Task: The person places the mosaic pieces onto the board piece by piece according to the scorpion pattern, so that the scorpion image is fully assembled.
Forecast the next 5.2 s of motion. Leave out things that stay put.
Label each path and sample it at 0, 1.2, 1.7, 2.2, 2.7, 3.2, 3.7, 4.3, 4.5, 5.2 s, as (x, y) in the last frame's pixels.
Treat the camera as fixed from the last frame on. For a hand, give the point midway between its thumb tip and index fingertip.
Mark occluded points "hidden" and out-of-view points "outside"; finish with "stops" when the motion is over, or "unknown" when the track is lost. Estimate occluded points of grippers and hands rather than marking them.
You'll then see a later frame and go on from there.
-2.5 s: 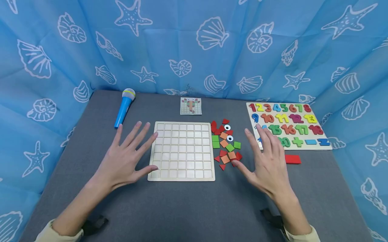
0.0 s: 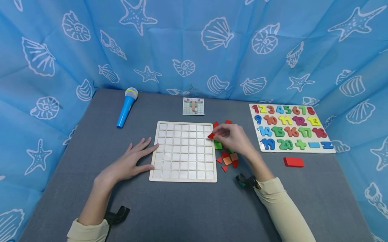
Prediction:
green square tile: (216, 141) (216, 141) (216, 141) (216, 141) (216, 141) (216, 141) (216, 141) (218, 140) (218, 141) (209, 134)
right hand: (218, 135) (215, 134) (213, 135) (210, 137) (210, 136) (211, 140) (220, 138) (221, 141) (221, 141) (213, 133)

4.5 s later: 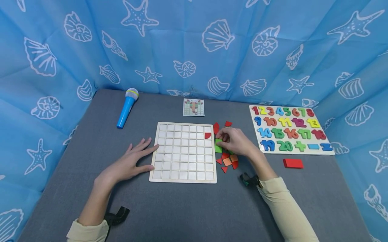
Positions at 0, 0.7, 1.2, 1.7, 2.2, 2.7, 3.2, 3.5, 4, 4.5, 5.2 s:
green square tile: (218, 142) (209, 135) (201, 135) stops
red quarter-circle tile: (216, 126) hidden hidden hidden hidden hidden (216, 126) (217, 125) (217, 123) (203, 126) (200, 130)
right hand: (221, 142) (213, 134) (205, 136) (207, 136) (207, 135) (209, 133) (220, 124) (220, 125) (218, 123) (207, 126) (203, 129)

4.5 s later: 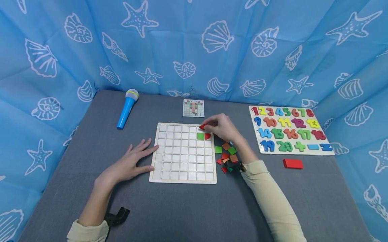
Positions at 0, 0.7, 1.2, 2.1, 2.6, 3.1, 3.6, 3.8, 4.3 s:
round white eye tile: hidden hidden hidden (233, 141) (234, 143) (229, 137) (209, 132) (201, 130) (194, 128)
right hand: (207, 127) (203, 129) (208, 129) (234, 140) (238, 143) (233, 137) (213, 133) (205, 131) (198, 130)

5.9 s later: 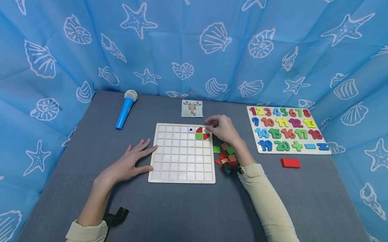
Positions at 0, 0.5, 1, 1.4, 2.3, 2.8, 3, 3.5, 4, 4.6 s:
red quarter-circle tile: (226, 124) (226, 124) (227, 123) (222, 123) (193, 135) stops
right hand: (209, 125) (228, 124) (229, 123) (222, 123) (197, 136) (196, 134) (196, 136) (196, 135) (213, 137) (228, 138)

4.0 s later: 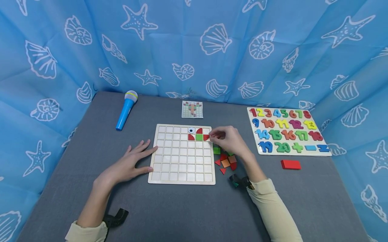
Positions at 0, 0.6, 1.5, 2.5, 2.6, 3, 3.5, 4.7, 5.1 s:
orange square tile: (225, 139) (225, 139) (219, 138) (185, 136) stops
right hand: (214, 138) (228, 139) (222, 137) (189, 136) (189, 135) (188, 137) (189, 137) (227, 132) (227, 132)

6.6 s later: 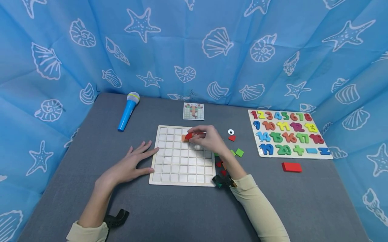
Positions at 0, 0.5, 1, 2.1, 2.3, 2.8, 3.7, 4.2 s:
red quarter-circle tile: (189, 136) (180, 137) stops
right hand: (193, 136) (183, 138) (182, 138) (188, 139) (196, 139) (213, 140) (227, 147) (222, 152)

